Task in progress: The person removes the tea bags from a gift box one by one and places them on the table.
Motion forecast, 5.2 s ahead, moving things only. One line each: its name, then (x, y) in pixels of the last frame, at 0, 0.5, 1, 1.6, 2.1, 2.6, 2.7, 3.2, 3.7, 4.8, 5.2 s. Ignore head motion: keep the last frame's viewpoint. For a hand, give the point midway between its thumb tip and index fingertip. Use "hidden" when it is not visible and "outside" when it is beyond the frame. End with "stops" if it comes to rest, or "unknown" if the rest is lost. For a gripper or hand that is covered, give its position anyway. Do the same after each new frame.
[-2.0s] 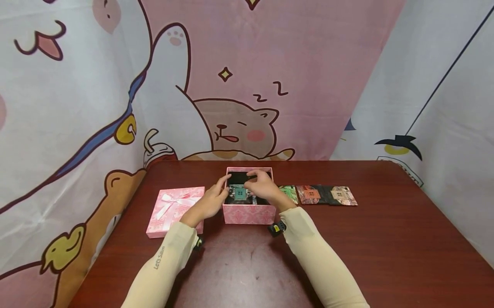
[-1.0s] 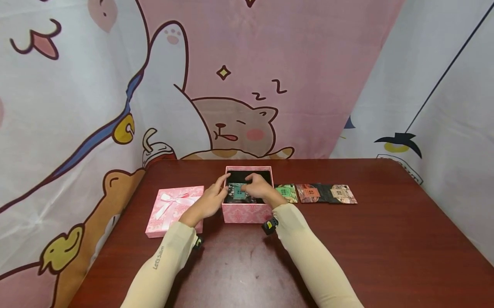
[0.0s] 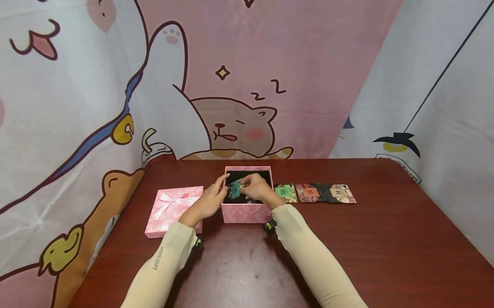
teal-label tea bag: (236, 190) (238, 187) (244, 185) (250, 185) (261, 186) (273, 186) (277, 186) (290, 190) (293, 200) (286, 216) (287, 217)
right hand: (245, 187) (248, 183) (256, 180) (264, 180) (276, 181) (289, 181) (293, 181) (307, 185) (310, 196) (301, 211) (304, 210)

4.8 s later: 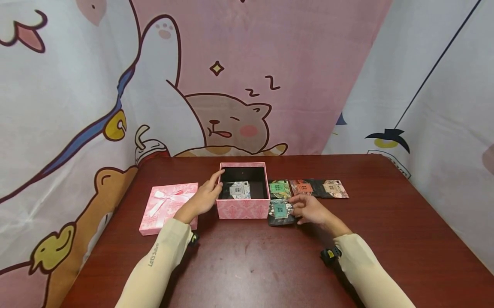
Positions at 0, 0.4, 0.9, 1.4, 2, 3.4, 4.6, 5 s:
right hand: (296, 207) (298, 205) (300, 199) (289, 181) (272, 174) (244, 177) stops

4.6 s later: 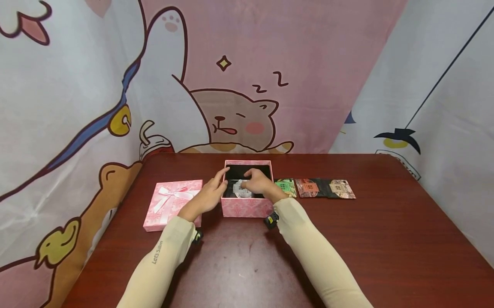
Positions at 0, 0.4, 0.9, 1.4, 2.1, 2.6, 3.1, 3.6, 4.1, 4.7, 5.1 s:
white-label tea bag: (242, 189) (241, 187) (239, 186) (238, 184) (240, 182) (246, 182) (257, 182) (270, 184) (284, 187) (301, 193) (310, 198)
right hand: (248, 181) (250, 178) (246, 181) (248, 180) (251, 178) (259, 178) (272, 178) (288, 178) (300, 182) (317, 189) (325, 193)

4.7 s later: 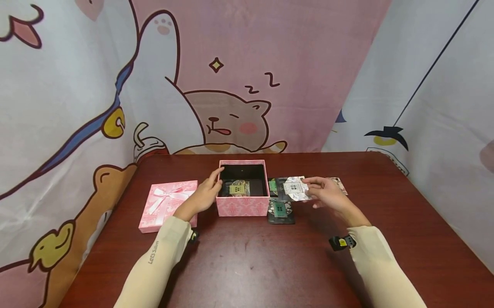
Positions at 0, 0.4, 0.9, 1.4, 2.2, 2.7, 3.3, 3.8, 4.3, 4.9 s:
white-label tea bag: (293, 189) (301, 193) (308, 201) (311, 206) stops
right hand: (310, 186) (317, 191) (324, 198) (325, 203) (332, 204) (313, 182) (286, 173) (269, 173) (253, 179) (246, 180)

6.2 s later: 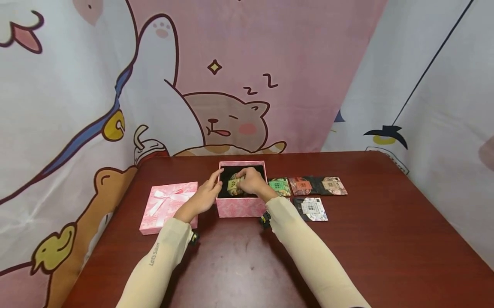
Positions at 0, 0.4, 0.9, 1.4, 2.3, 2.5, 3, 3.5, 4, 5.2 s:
yellow-label tea bag: (234, 187) (235, 183) (241, 182) (248, 182) (269, 183) (276, 183) (296, 186) (313, 192) (328, 198) (342, 205)
right hand: (242, 181) (244, 178) (251, 176) (259, 177) (283, 178) (291, 178) (312, 181) (330, 188) (343, 192) (354, 200)

